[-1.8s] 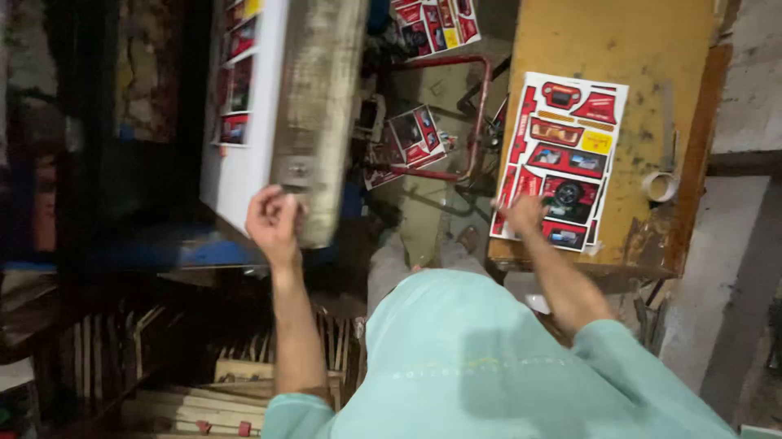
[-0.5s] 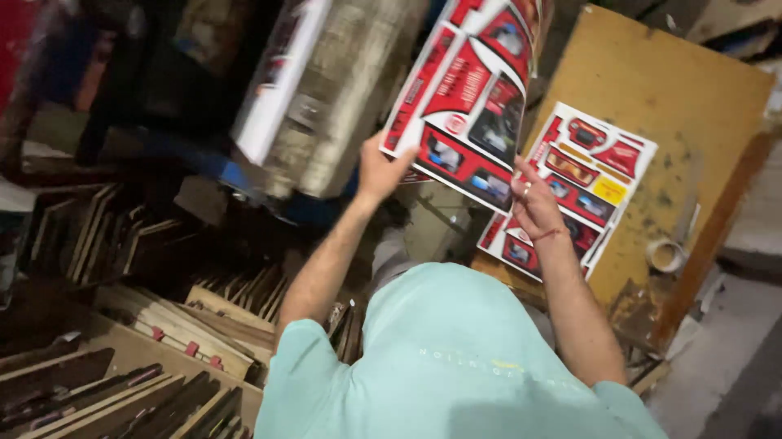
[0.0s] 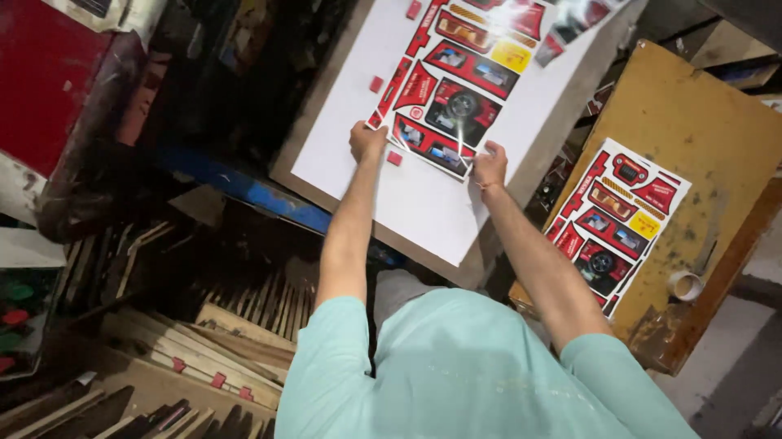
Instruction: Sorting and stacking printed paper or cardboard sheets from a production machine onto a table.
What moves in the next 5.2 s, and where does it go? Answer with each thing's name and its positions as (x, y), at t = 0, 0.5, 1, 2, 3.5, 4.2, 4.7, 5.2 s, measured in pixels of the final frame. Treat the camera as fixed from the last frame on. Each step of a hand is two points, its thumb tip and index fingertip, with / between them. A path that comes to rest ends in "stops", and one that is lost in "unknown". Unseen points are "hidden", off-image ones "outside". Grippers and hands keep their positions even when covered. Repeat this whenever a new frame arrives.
red printed sticker sheet: (458, 76) (444, 89) (444, 89) (444, 89) hidden hidden hidden hidden
red printed sticker sheet: (615, 227) (615, 227) (621, 229) (589, 133) hidden hidden (404, 39) hidden
red printed sticker sheet: hidden hidden hidden (670, 252) (633, 229) (648, 208) (505, 67) (487, 66)
left hand: (386, 129)/(376, 129) (364, 136)/(352, 129) (523, 257)/(522, 245) (496, 188)/(493, 175) (528, 256)/(528, 243) (623, 254)/(622, 237) (421, 127)/(415, 124) (407, 118)/(400, 117)
right hand: (477, 156)/(486, 143) (573, 198)/(575, 199) (545, 257)/(550, 258) (593, 226)/(588, 196) (553, 260)/(558, 262) (610, 281)/(606, 256) (520, 155)/(530, 137) (518, 153)/(518, 134)

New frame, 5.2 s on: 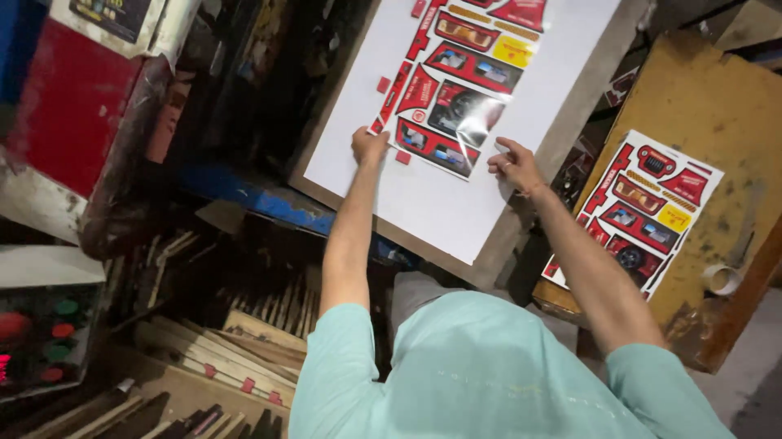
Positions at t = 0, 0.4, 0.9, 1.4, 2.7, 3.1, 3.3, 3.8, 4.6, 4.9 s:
red printed sticker sheet: (458, 76) (375, 66) hidden hidden hidden hidden hidden hidden hidden hidden
red printed sticker sheet: (635, 219) (635, 219) (633, 221) (622, 209) (393, 61) (393, 61) (393, 61) (393, 61) (393, 61) hidden
red printed sticker sheet: hidden hidden hidden (625, 213) (625, 213) (625, 213) (612, 204) (607, 210) (463, 74) (449, 77)
left hand: (386, 134)/(380, 134) (384, 190)/(373, 177) (556, 283)/(553, 267) (614, 259)/(608, 243) (330, 135)/(318, 132) (464, 219)/(458, 208) (537, 257)/(534, 245) (602, 253)/(601, 240) (389, 139)/(378, 135) (376, 135)/(365, 132)
right hand: (498, 159)/(496, 140) (549, 234)/(567, 239) (556, 257)/(562, 254) (610, 276)/(603, 256) (544, 156)/(547, 152) (545, 252)/(564, 257) (559, 246)/(562, 248) (610, 276)/(618, 269) (489, 148)/(497, 131) (487, 146)/(491, 130)

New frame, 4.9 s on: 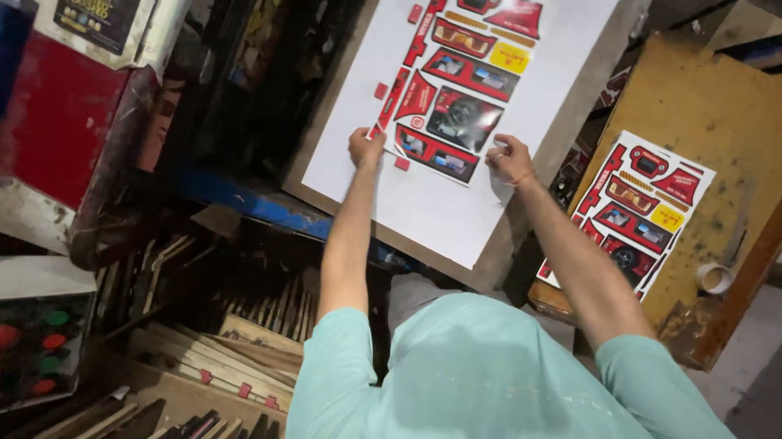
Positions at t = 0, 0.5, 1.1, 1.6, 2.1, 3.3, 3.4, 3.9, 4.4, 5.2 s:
red printed sticker sheet: (458, 79) (407, 37) hidden hidden hidden hidden hidden hidden hidden hidden
red printed sticker sheet: (635, 222) (635, 222) (638, 225) (644, 194) (467, 67) hidden hidden hidden (376, 74) hidden
red printed sticker sheet: hidden hidden hidden (629, 219) (629, 219) (629, 219) (628, 224) (626, 216) (504, 82) (419, 57)
left hand: (384, 134)/(372, 132) (406, 186)/(398, 171) (562, 267)/(560, 263) (580, 224)/(581, 206) (388, 133)/(380, 130) (551, 243)/(550, 225) (546, 278)/(545, 263) (603, 258)/(596, 249) (415, 153)/(410, 148) (351, 127)/(338, 120)
right hand: (493, 150)/(498, 134) (547, 252)/(568, 260) (587, 267)/(586, 260) (603, 251)/(596, 226) (483, 153)/(491, 136) (543, 252)/(562, 254) (550, 253)/(565, 253) (613, 286)/(608, 271) (531, 181)/(530, 152) (551, 174)/(553, 172)

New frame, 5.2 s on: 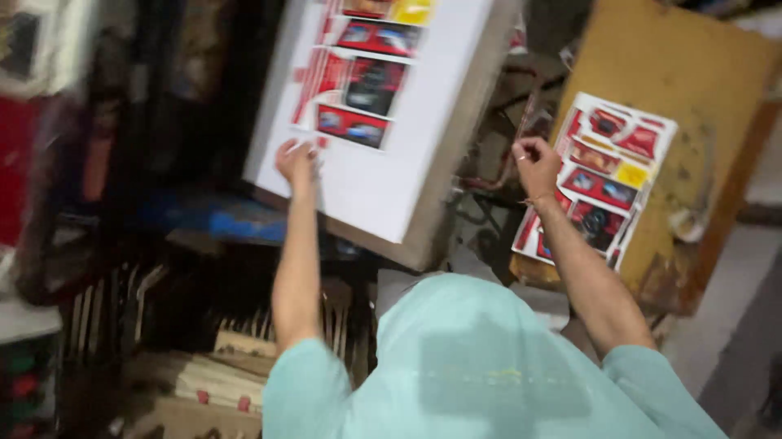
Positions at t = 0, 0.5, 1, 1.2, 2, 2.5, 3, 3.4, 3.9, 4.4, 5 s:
red printed sticker sheet: (599, 185) (591, 175) (583, 173) (591, 153) (396, 61) (347, 58) (347, 58) (347, 58) (347, 58) (347, 58) hidden
red printed sticker sheet: hidden hidden hidden (595, 171) (595, 171) (595, 171) (587, 182) (575, 174) (556, 115) (400, 52) (341, 48)
left hand: (309, 144)/(295, 140) (487, 222)/(484, 212) (562, 222)/(558, 212) (589, 210)/(587, 197) (339, 136)/(332, 137) (310, 151)/(299, 146) (496, 224)/(493, 212) (552, 221)/(545, 215) (500, 165)/(493, 151) (341, 122)/(333, 124) (312, 148)/(303, 143)
right hand: (514, 150)/(515, 147) (522, 222)/(533, 224) (584, 240)/(596, 230) (587, 233)/(575, 215) (438, 142)/(441, 123) (523, 165)/(525, 165) (520, 222)/(530, 223) (571, 222)/(577, 215) (573, 190)/(561, 163) (441, 124)/(446, 106) (520, 146)/(527, 147)

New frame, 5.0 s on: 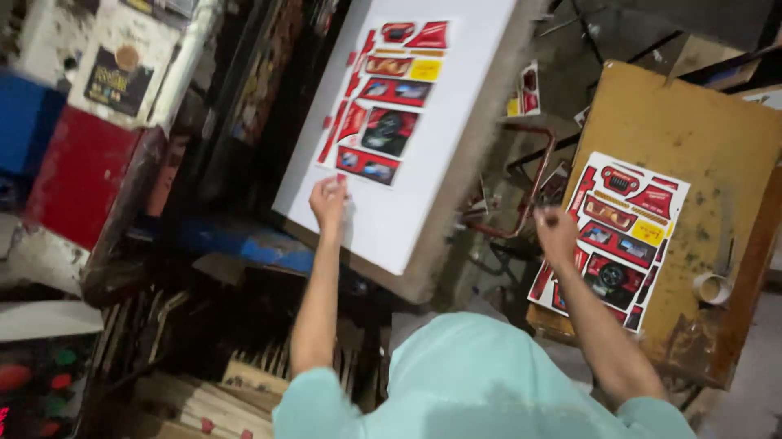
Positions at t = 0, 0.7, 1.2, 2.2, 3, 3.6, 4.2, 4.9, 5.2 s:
red printed sticker sheet: (615, 244) (598, 246) (605, 209) (418, 115) hidden hidden (357, 96) hidden hidden
red printed sticker sheet: hidden hidden (605, 236) (605, 236) (599, 247) (624, 229) (446, 109) (395, 93) (395, 93)
left hand: (344, 184)/(337, 179) (543, 299)/(537, 297) (590, 253)/(591, 236) (358, 165)/(350, 164) (513, 277)/(513, 266) (606, 271)/(607, 256) (384, 171)/(378, 163) (334, 170)/(324, 166) (397, 218)/(389, 207)
right hand: (536, 210)/(543, 213) (541, 277)/(542, 273) (597, 287)/(591, 269) (461, 184)/(459, 169) (532, 277)/(542, 279) (601, 297)/(593, 279) (474, 196)/(481, 173) (526, 192)/(528, 186) (533, 278)/(560, 281)

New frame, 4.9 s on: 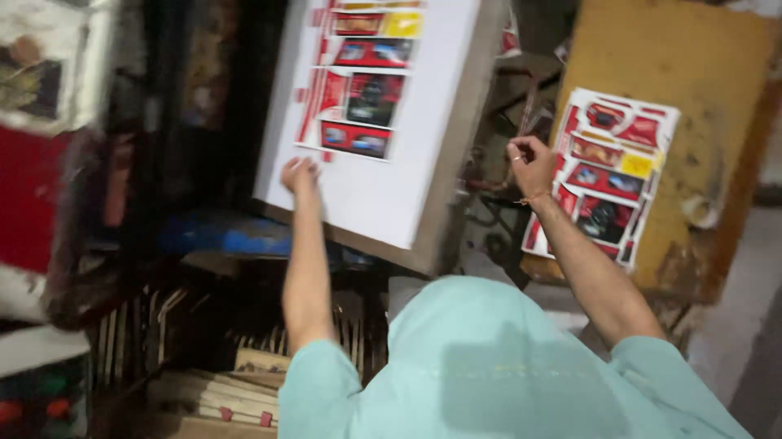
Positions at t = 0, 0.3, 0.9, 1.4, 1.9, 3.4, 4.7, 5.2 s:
red printed sticker sheet: (604, 178) (604, 178) (579, 168) (582, 138) (395, 62) hidden outside hidden
red printed sticker sheet: hidden hidden hidden (592, 161) (592, 161) (574, 160) (408, 67) (311, 49)
left hand: (309, 158)/(297, 155) (382, 204)/(373, 194) (570, 235)/(559, 225) (591, 196)/(584, 171) (356, 139)/(344, 137) (552, 216)/(541, 205) (350, 132)/(343, 135) (331, 188)/(322, 181)
right hand: (511, 149)/(512, 141) (528, 232)/(555, 229) (573, 223)/(569, 217) (607, 215)/(598, 191) (441, 139)/(447, 123) (566, 217)/(564, 213) (454, 128)/(453, 113) (531, 211)/(555, 211)

